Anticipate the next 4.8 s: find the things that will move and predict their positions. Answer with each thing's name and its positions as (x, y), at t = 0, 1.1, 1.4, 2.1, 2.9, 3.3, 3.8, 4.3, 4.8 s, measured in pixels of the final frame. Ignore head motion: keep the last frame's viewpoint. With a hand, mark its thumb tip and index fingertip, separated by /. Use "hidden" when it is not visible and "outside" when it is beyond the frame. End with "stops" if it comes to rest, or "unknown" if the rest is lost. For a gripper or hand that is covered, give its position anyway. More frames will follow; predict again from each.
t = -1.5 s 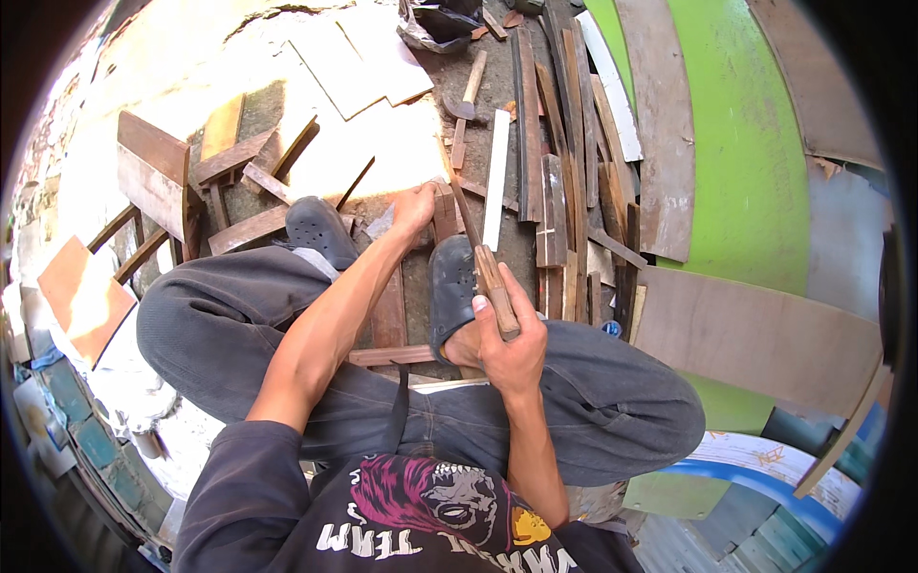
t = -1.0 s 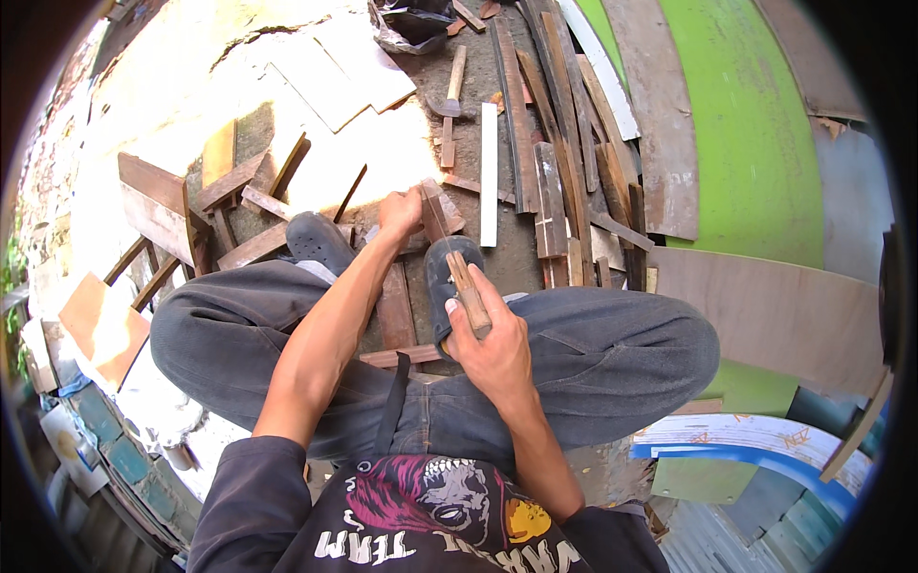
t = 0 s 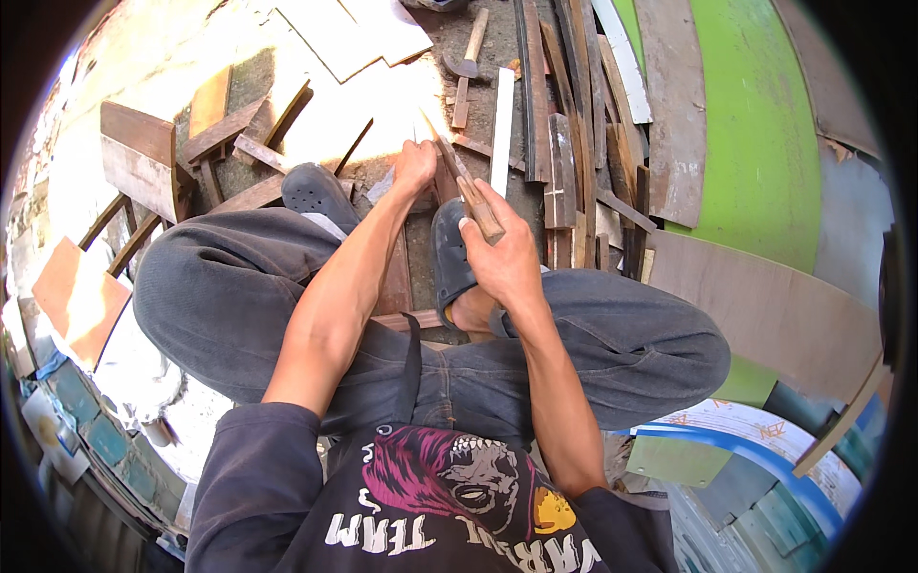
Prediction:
hand saw with wooden handle: (460, 175) (477, 239) (466, 215) (456, 165) (449, 170) (460, 197) (448, 157) (449, 185) (470, 246)
right hand: (471, 232)/(483, 194) (495, 305)/(501, 244) (483, 279)/(488, 227) (473, 219)/(475, 180) (462, 223)/(468, 181) (474, 252)/(483, 203) (460, 207)/(467, 166) (466, 239)/(473, 197) (490, 315)/(493, 261)

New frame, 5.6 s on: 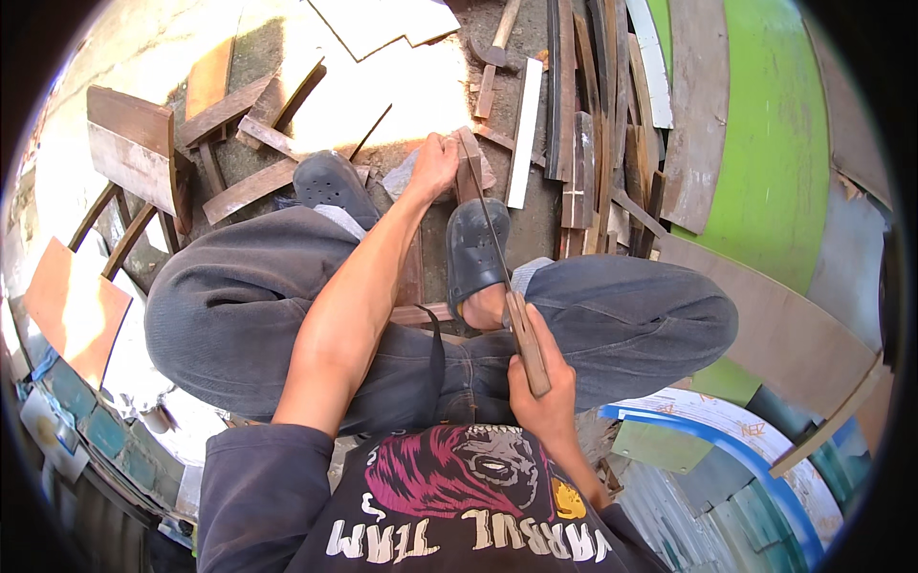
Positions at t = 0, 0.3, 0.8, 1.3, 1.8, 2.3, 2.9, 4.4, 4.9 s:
hand saw with wooden handle: (506, 282) (483, 211) (498, 255) (500, 260) (480, 168) (477, 156) (494, 277) (494, 214) (492, 233)
right hand: (509, 324)/(524, 271) (502, 278)/(512, 226) (507, 309)/(519, 255) (505, 310)/(519, 256) (485, 232)/(498, 186) (485, 223)/(495, 178) (501, 327)/(513, 277) (480, 269)/(505, 217) (496, 288)/(513, 239)

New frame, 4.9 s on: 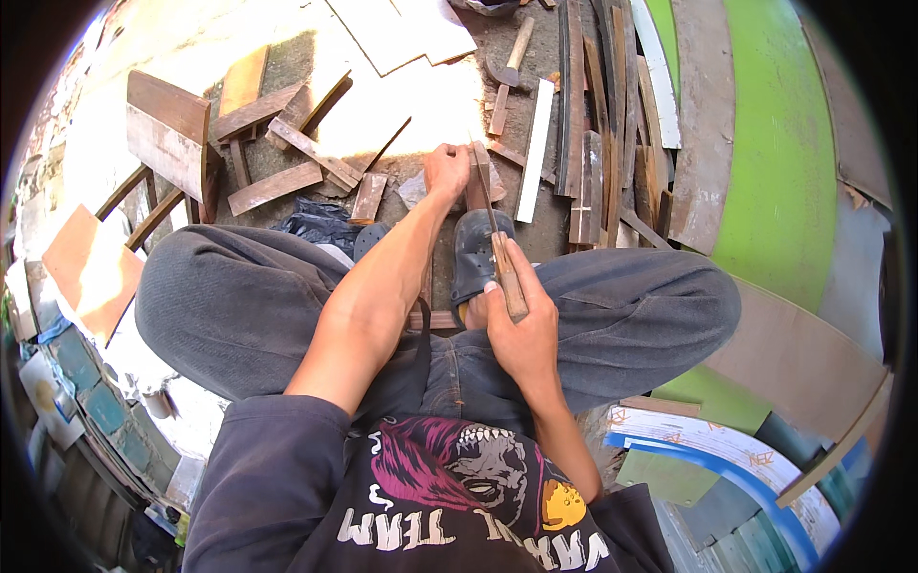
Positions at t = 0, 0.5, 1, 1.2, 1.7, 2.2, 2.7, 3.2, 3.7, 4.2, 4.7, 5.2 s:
hand saw with wooden handle: (496, 235) (494, 229) (500, 246) (491, 174) (487, 198) (498, 253) (486, 204) (484, 164) (482, 205) (491, 260) (488, 260) (483, 207)
right hand: (497, 287)/(516, 242) (500, 280)/(512, 233) (502, 289)/(512, 240) (496, 235)/(505, 191) (498, 252)/(507, 205) (504, 294)/(511, 242) (494, 249)/(503, 204) (487, 225)/(496, 182) (492, 263)/(501, 216) (497, 316)/(508, 266) (491, 305)/(501, 258) (485, 263)/(498, 216)

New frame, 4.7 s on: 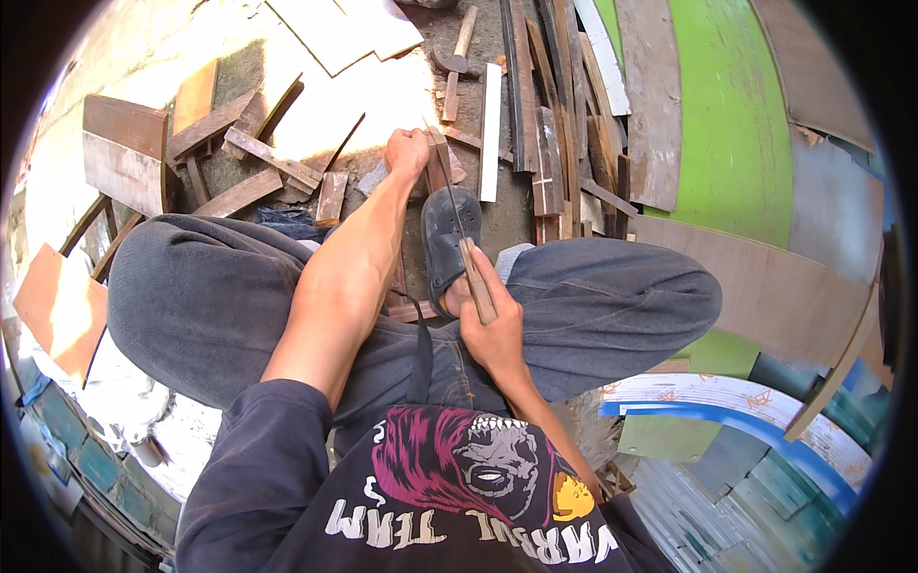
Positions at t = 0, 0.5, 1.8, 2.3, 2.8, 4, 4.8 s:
hand saw with wooden handle: (463, 236) (450, 187) (447, 153) (446, 181) (461, 231) (449, 197) (440, 175)
right hand: (473, 282)/(476, 233) (460, 241)/(467, 193) (459, 221)/(463, 177) (463, 242)/(467, 198) (476, 280)/(477, 233) (469, 255)/(471, 211) (457, 238)/(459, 193)

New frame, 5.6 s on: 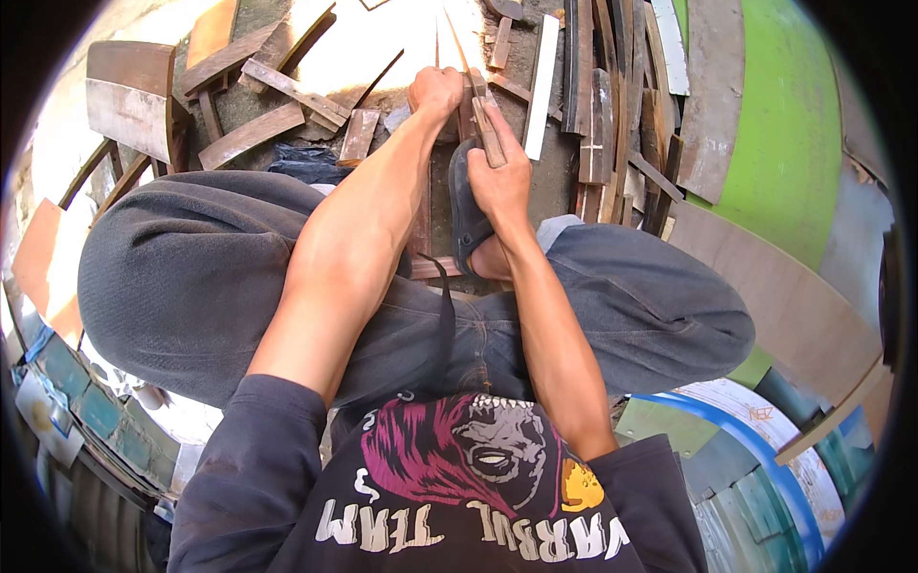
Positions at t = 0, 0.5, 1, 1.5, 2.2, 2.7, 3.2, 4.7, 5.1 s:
hand saw with wooden handle: (478, 97) (477, 136) (494, 187) (505, 211) (469, 103) (482, 150) (496, 187) (480, 112) (469, 105)
right hand: (486, 162)/(495, 116) (491, 204)/(498, 155) (504, 241)/(508, 189) (513, 262)/(519, 208) (485, 178)/(488, 128) (503, 216)/(504, 165) (512, 250)/(514, 198) (500, 191)/(501, 145) (495, 160)/(497, 111)

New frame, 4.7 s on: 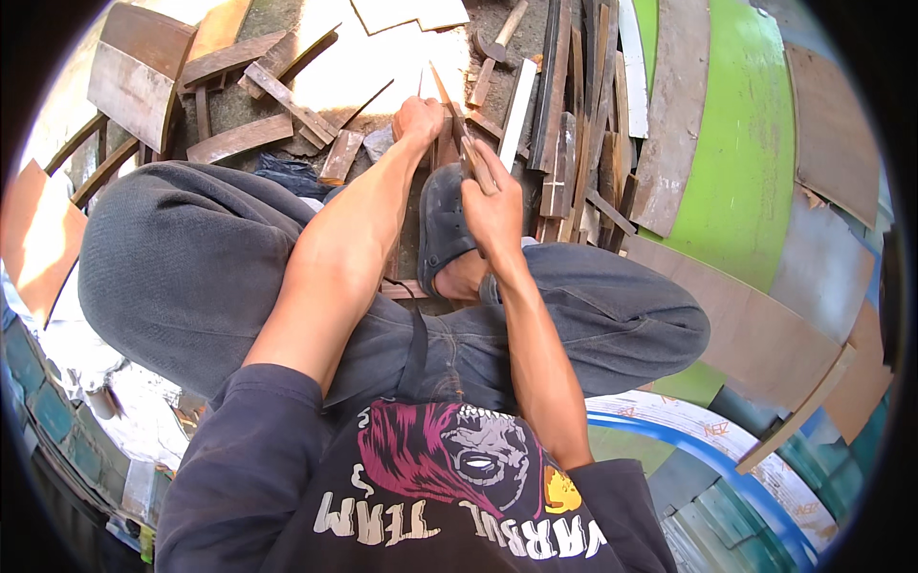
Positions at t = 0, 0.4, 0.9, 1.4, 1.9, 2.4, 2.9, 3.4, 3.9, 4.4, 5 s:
hand saw with wooden handle: (465, 138) (457, 130) (457, 137) (462, 164) (470, 160) (484, 150) (494, 151) (497, 155) (488, 140) (466, 131) (497, 165)
left hand: (427, 101)/(420, 112) (424, 95)/(416, 107) (421, 98)/(414, 111) (418, 93)/(409, 107) (413, 115)/(403, 104) (447, 126)/(421, 101) (456, 129)/(434, 101) (445, 88)/(427, 96) (433, 92)/(418, 98) (421, 88)/(408, 95) (427, 91)/(417, 99)
right hand: (476, 209)/(479, 168) (475, 180)/(480, 138) (471, 189)/(478, 147) (470, 216)/(474, 170) (481, 210)/(483, 167) (495, 202)/(500, 157) (502, 203)/(506, 161) (507, 213)/(513, 163) (499, 187)/(498, 146) (463, 180)/(472, 138) (508, 221)/(510, 171)

